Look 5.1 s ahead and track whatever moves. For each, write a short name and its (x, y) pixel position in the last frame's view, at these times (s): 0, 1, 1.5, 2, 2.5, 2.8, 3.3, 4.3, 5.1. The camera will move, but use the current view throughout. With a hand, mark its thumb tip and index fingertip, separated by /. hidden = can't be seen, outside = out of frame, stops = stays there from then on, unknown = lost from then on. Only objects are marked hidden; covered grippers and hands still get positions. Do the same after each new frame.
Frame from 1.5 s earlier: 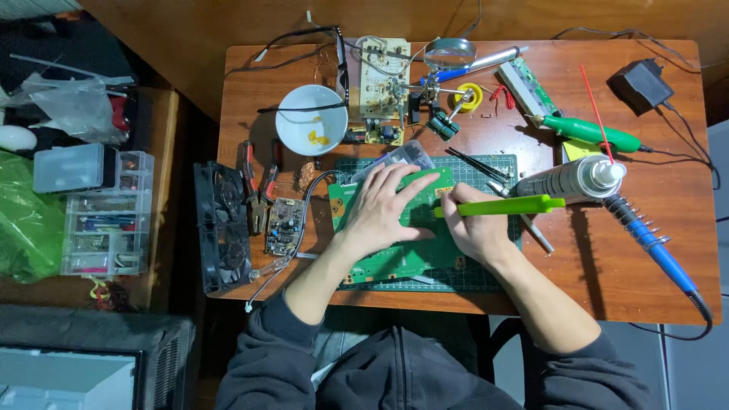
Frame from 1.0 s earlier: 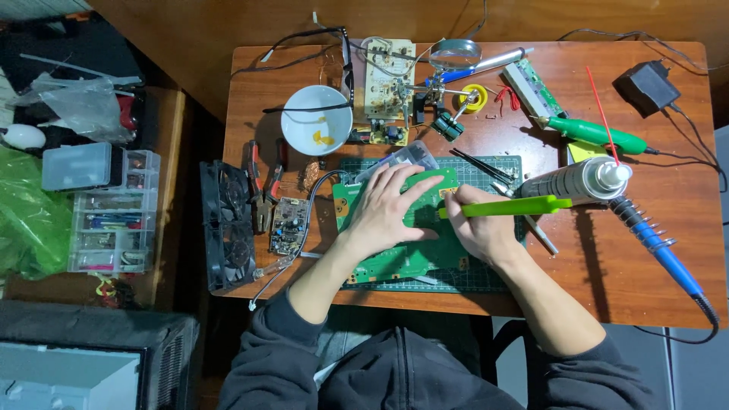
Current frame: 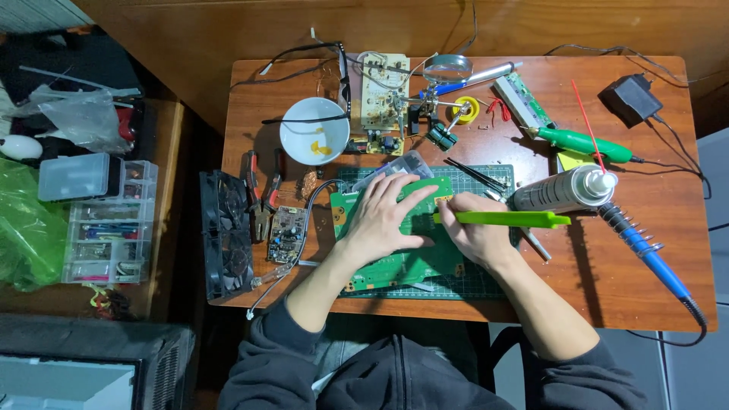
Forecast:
right hand: (443, 204)/(452, 220) (443, 202)/(439, 203) (437, 207)/(433, 203) (443, 205)/(437, 204) (443, 201)/(436, 200) (445, 201)/(439, 202) (449, 201)/(448, 212) (438, 205)/(446, 219) (449, 201)/(457, 220)

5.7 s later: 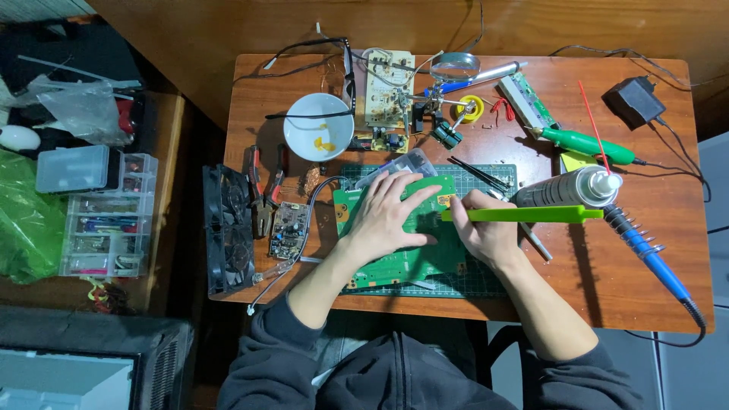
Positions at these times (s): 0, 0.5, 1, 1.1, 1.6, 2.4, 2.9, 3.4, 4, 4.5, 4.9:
lime green utility knife: (521, 214) (512, 213) (518, 222) (506, 215) (513, 217) (512, 218) (514, 215) (518, 212) (516, 212) (507, 217) (505, 228)

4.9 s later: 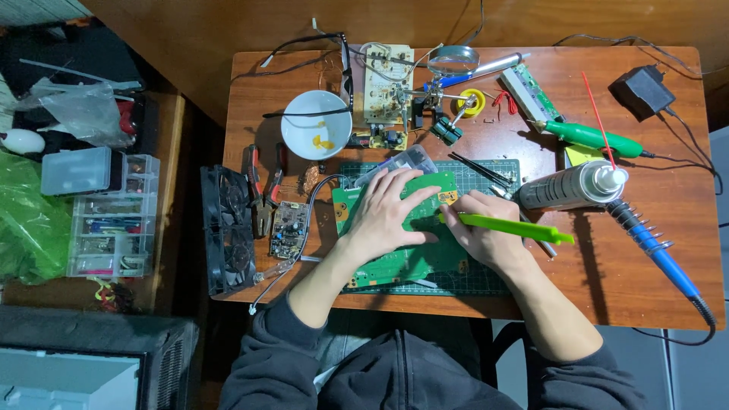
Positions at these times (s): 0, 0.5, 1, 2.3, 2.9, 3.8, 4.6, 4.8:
lime green utility knife: (507, 225) (516, 230) (507, 226) (548, 220) (528, 208) (527, 217) stops
right hand: (447, 209)/(456, 218) (450, 206)/(456, 215) (447, 209)/(452, 218) (470, 207)/(472, 222) (462, 203)/(465, 213) stops

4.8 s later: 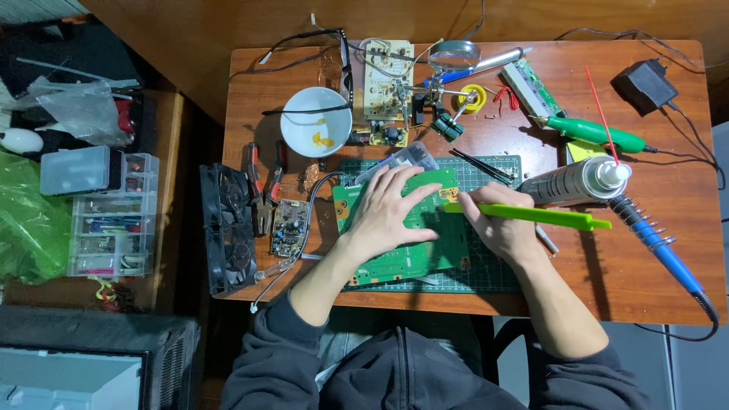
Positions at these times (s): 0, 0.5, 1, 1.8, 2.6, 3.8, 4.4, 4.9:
lime green utility knife: (527, 213) (534, 210) (566, 219) (570, 222) (567, 215) (568, 211) (550, 210) (562, 212)
left hand: (439, 239)/(436, 188) (441, 239)/(436, 188) (434, 236)/(439, 184) (436, 236)/(442, 193) (433, 236)/(442, 198) (438, 232)/(439, 187) (425, 192)/(426, 189) (442, 220)/(443, 193)
right hand: (463, 195)/(464, 206) (470, 191)/(474, 208) (494, 191)/(498, 216) (498, 190)/(508, 222) (496, 188)/(505, 218) (494, 186)/(501, 215) (483, 182)/(483, 195) (511, 179)/(488, 190)

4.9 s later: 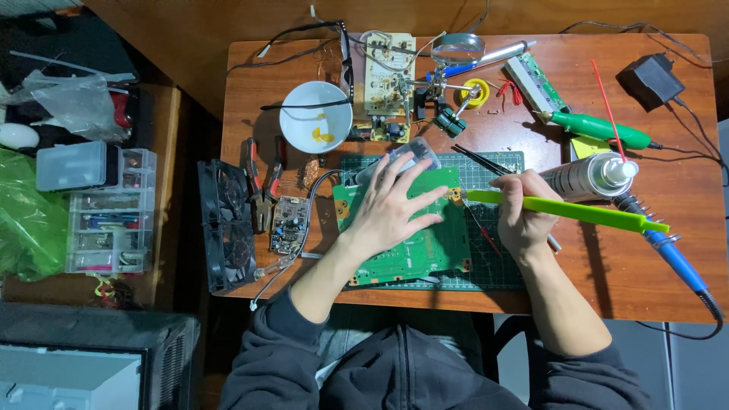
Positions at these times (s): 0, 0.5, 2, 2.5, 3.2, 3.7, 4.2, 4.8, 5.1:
lime green utility knife: (566, 210) (568, 212) (529, 218) (543, 219) (543, 218) (551, 218) stops
left hand: (444, 218)/(445, 190) (442, 221)/(443, 205) (430, 201)/(430, 176) (430, 200)/(434, 191) (432, 201)/(437, 192) (432, 202)/(436, 190) (432, 201)/(439, 187) (432, 203)/(437, 195) (433, 202)/(436, 188)
right hand: (514, 176)/(490, 187) (514, 179)/(492, 188) (477, 187)/(472, 207) (499, 184)/(485, 203) (497, 183)/(482, 203) (501, 181)/(488, 202) stops

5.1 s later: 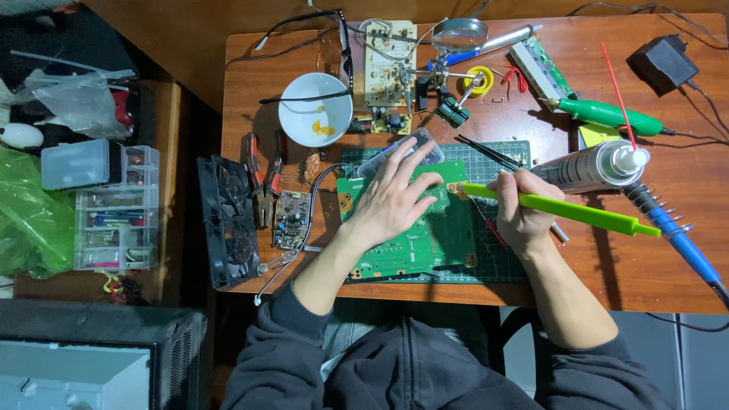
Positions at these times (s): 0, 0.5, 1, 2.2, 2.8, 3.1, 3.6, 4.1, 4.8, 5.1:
lime green utility knife: (559, 208) (539, 211) (525, 213) (550, 212) (554, 212) stops
right hand: (506, 170)/(492, 194) (487, 177)/(482, 193) (477, 182)/(479, 196) (505, 173)/(498, 192) stops

